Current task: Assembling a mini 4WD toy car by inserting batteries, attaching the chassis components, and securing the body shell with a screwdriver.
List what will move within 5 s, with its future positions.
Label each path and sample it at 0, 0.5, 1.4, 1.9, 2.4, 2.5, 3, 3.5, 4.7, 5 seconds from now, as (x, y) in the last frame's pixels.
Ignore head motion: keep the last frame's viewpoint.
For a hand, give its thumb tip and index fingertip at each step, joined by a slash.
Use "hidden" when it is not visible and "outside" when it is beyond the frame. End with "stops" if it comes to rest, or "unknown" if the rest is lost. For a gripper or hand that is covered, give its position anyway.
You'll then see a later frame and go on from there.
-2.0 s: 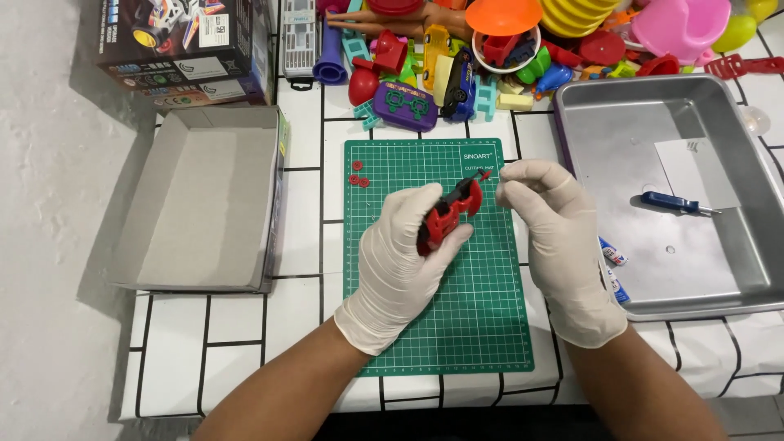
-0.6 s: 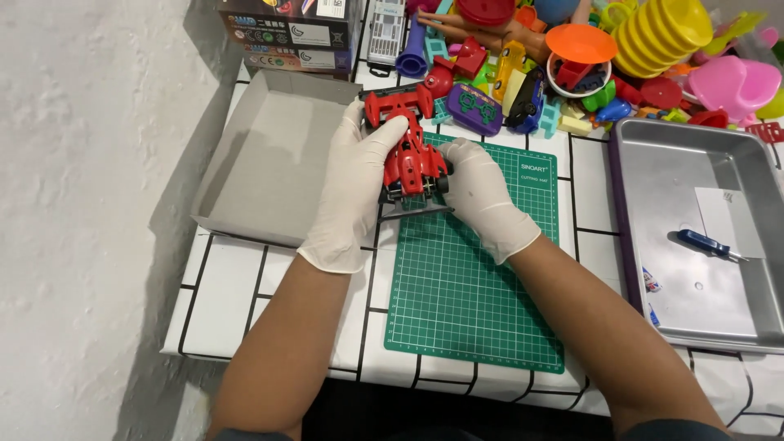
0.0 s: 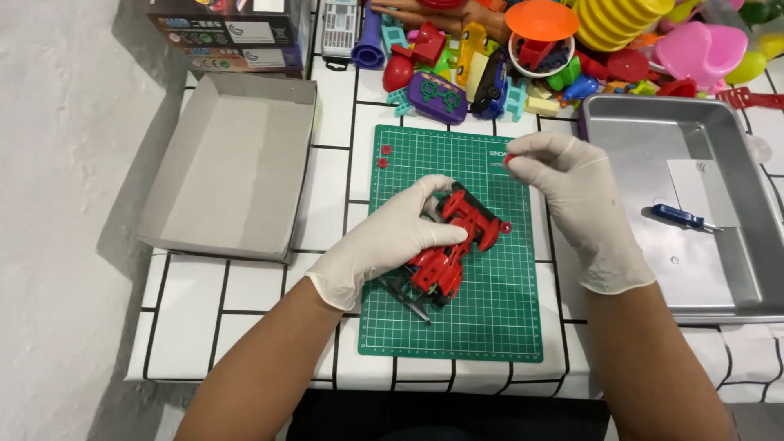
red and black mini 4WD car: (446, 249) (453, 259) (439, 261) (435, 262) (435, 260) (434, 260) (435, 313) (426, 311) (427, 291) (425, 287)
small red roller: (510, 160) (479, 194) (464, 202) (456, 200) (454, 195) (454, 196) (459, 245) (446, 244) (444, 220) (440, 215)
tiny silver screw: hidden hidden hidden hidden hidden hidden hidden hidden (469, 212) (457, 226)
left hand: (471, 241)/(461, 190) (477, 257)/(470, 207) (462, 260)/(464, 211) (447, 260)/(458, 214) (446, 260)/(453, 217) (445, 261)/(454, 218) (446, 312)/(471, 270) (438, 312)/(466, 274) (443, 284)/(452, 243) (443, 283)/(449, 241)
right hand: (499, 161)/(506, 144) (477, 207)/(473, 188) (466, 211)/(457, 198) (462, 214)/(453, 202) (482, 203)/(464, 193) (489, 199)/(472, 202) (440, 202)/(426, 188) (403, 187)/(396, 183) (467, 211)/(464, 207) (461, 219)/(456, 218)

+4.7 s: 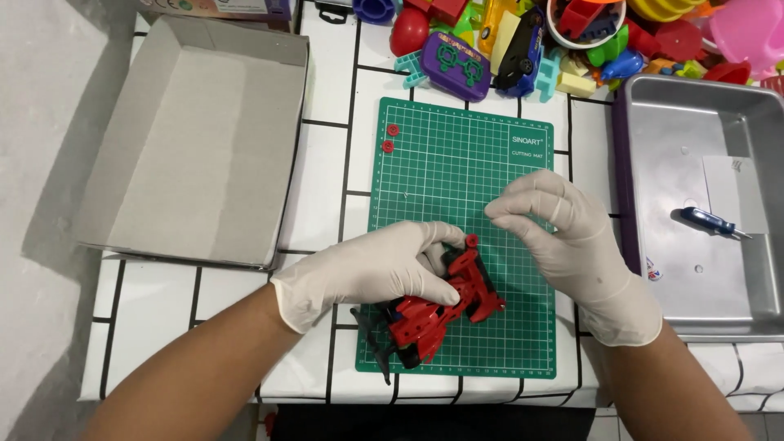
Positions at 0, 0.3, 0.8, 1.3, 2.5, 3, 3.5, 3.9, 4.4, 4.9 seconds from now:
tiny silver screw: (491, 219) (474, 232) (466, 233) hidden (466, 232) hidden hidden hidden (465, 233) hidden
left hand: (458, 307)/(464, 248) (459, 306)/(461, 246) (461, 303)/(465, 246) (461, 303)/(466, 247) (462, 302)/(467, 245) (463, 304)/(469, 246) (461, 298)/(469, 247) (459, 290)/(472, 249) stops
right hand: (489, 217)/(486, 213) (479, 224)/(473, 223) (471, 229)/(468, 227) (470, 230)/(466, 228) (469, 233)/(466, 228) (467, 235)/(468, 232) (469, 234)/(473, 232) (470, 235)/(473, 232) (484, 232)/(471, 219) (475, 234)/(467, 229)

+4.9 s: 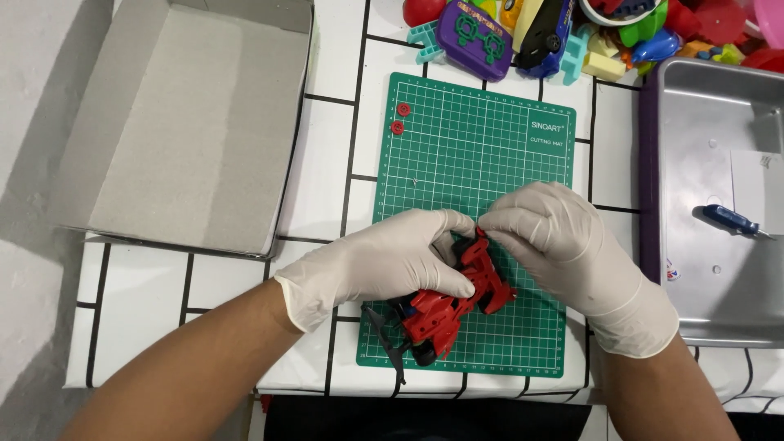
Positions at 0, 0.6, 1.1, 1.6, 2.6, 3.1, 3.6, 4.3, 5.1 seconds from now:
red and black mini 4WD car: (447, 300) (447, 300) (447, 300) (447, 301) (448, 303) (397, 126) (379, 118) (397, 130) (399, 128)
small red roller: (480, 230) (478, 230) (484, 230) (483, 233) (488, 235) (333, 43) (292, 39) (321, 58) (326, 57)
small red roller: (397, 127) (397, 127) (397, 127) (397, 127) (397, 127) hidden hidden (498, 179) (464, 199)
tiny silver screw: hidden hidden (484, 229) (485, 230) (488, 234) (333, 41) (292, 37) (321, 56) (326, 55)
left hand: (474, 290)/(487, 245) (474, 293)/(486, 249) (476, 293)/(488, 245) (475, 293)/(490, 245) (478, 299)/(489, 247) (409, 104)/(369, 55) (376, 85)/(335, 45) (395, 100)/(362, 76) (398, 99)/(361, 70)
right hand: (491, 227)/(483, 223) (493, 226)/(488, 223) (504, 226)/(495, 215) (493, 228)/(494, 228) (518, 209)/(516, 189) (489, 163)/(474, 157) (403, 120)/(417, 121) (495, 184)/(492, 159) (461, 208)/(459, 180)

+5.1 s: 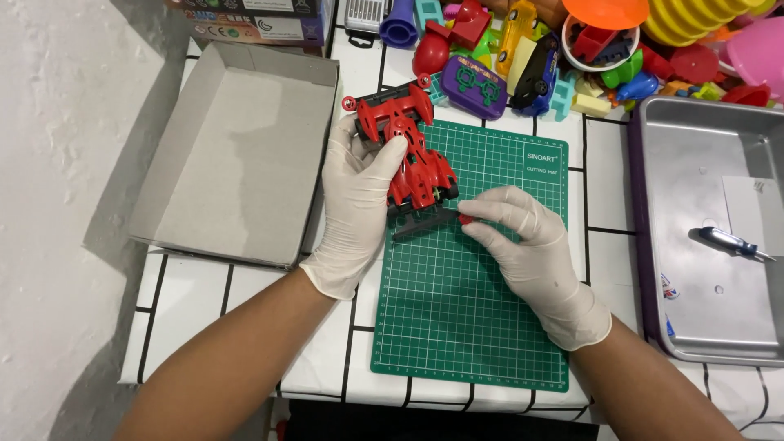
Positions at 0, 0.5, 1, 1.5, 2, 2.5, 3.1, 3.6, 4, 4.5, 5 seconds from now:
red and black mini 4WD car: (408, 157) (410, 158) (409, 157) (416, 152) (394, 143) (378, 129) (375, 129) (377, 130) (392, 142) (396, 151) (394, 149)
small red roller: (349, 103) (353, 103) (351, 104) (357, 100) (329, 98) (307, 99) (305, 97) (306, 95) (330, 101) (337, 107) (334, 106)
small red roller: (467, 218) (467, 218) (465, 221) (477, 214) (460, 194) (456, 170) (454, 169) (455, 173) (460, 194) (463, 202) (459, 203)
tiny silver screw: (349, 102) (353, 102) (351, 102) (357, 99) (329, 97) (307, 98) (305, 96) (306, 94) (330, 100) (337, 106) (334, 105)
tiny silver screw: hidden hidden hidden hidden hidden hidden hidden hidden (479, 184) (470, 198) (462, 202)
left hand: (406, 134)/(377, 112) (409, 136)/(381, 113) (408, 134)/(380, 112) (435, 149)/(427, 130) (424, 137)/(408, 118) (397, 124)/(381, 101) (395, 124)/(378, 102) (398, 126)/(375, 100) (419, 140)/(399, 116) (422, 151)/(398, 129) (417, 153)/(398, 135)
right hand: (463, 225)/(460, 201) (465, 226)/(462, 203) (463, 227)/(459, 206) (472, 226)/(473, 200) (472, 217)/(487, 200) (446, 217)/(435, 203) (425, 207)/(423, 205) (439, 194)/(445, 196) (481, 183)/(476, 178) (472, 193)/(466, 189) (468, 197)/(462, 193)

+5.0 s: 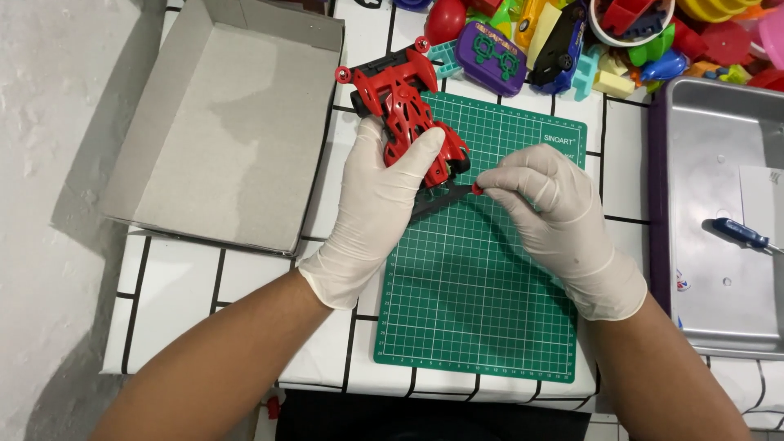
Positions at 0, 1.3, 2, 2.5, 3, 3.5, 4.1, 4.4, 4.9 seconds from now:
red and black mini 4WD car: (409, 126) (406, 122) (409, 121) (409, 123) (411, 123) (413, 124) (415, 126) (415, 125) (373, 93)
small red roller: (343, 75) (337, 71) (337, 72) (342, 70) (345, 70) (347, 72) (350, 73) (349, 74) (281, 66)
small red roller: (477, 189) (472, 186) (474, 187) (474, 187) (475, 191) (476, 193) (477, 196) (476, 194) (468, 139)
tiny silver screw: (343, 74) (337, 71) (337, 70) (342, 68) (345, 68) (347, 71) (350, 72) (349, 73) (281, 65)
tiny silver screw: (479, 187) hidden hidden hidden hidden hidden hidden hidden (468, 138)
left hand: (436, 132)/(413, 111) (437, 134)/(417, 113) (437, 136)/(419, 112) (438, 136)/(419, 113) (440, 136)/(421, 110) (441, 138)/(424, 114) (443, 139)/(425, 115) (442, 138)/(426, 116) (392, 103)/(362, 57)
right hand: (486, 183)/(480, 178) (479, 184)/(483, 177) (477, 185)/(484, 180) (475, 190)/(487, 183) (485, 190)/(479, 179) (481, 191)/(482, 185) (481, 197)/(485, 190) (479, 193)/(488, 193) (497, 167)/(488, 148)

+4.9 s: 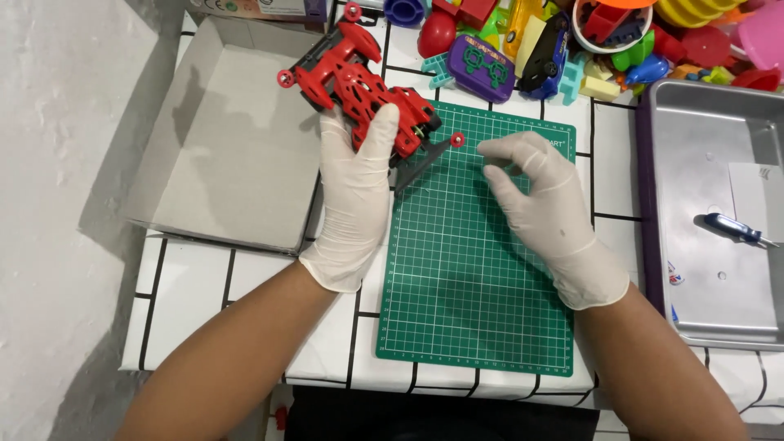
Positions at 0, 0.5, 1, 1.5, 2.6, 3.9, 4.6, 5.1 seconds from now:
red and black mini 4WD car: (369, 100) (351, 90) (387, 101) (421, 117) (429, 119) (398, 94) (395, 93) (393, 102)
small red roller: (285, 78) (263, 80) (305, 97) (350, 114) (353, 120) (313, 98) (310, 98) (317, 102)
small red roller: (457, 140) (446, 106) (477, 120) (501, 126) (511, 130) (488, 97) (485, 95) (473, 108)
small red roller: hidden hidden (475, 174) (477, 202) (475, 196) (454, 171) stops
tiny silver screw: (285, 77) (263, 79) (305, 96) (350, 113) (353, 119) (313, 96) (310, 96) (317, 101)
tiny silver screw: (457, 138) (446, 105) (477, 119) (501, 125) (511, 129) (488, 96) (484, 94) (473, 106)
left hand: (386, 108)/(359, 68) (375, 89)/(323, 58) (412, 114)/(370, 79) (447, 142)/(418, 106) (456, 155)/(424, 110) (424, 123)/(385, 80) (422, 117)/(383, 76) (429, 127)/(383, 88)
right hand: (488, 167)/(479, 150) (421, 124)/(420, 113) (470, 179)/(467, 166) (474, 212)/(473, 188) (471, 205)/(475, 179) (436, 194)/(431, 189) (427, 188)/(426, 185) (481, 175)/(479, 173)

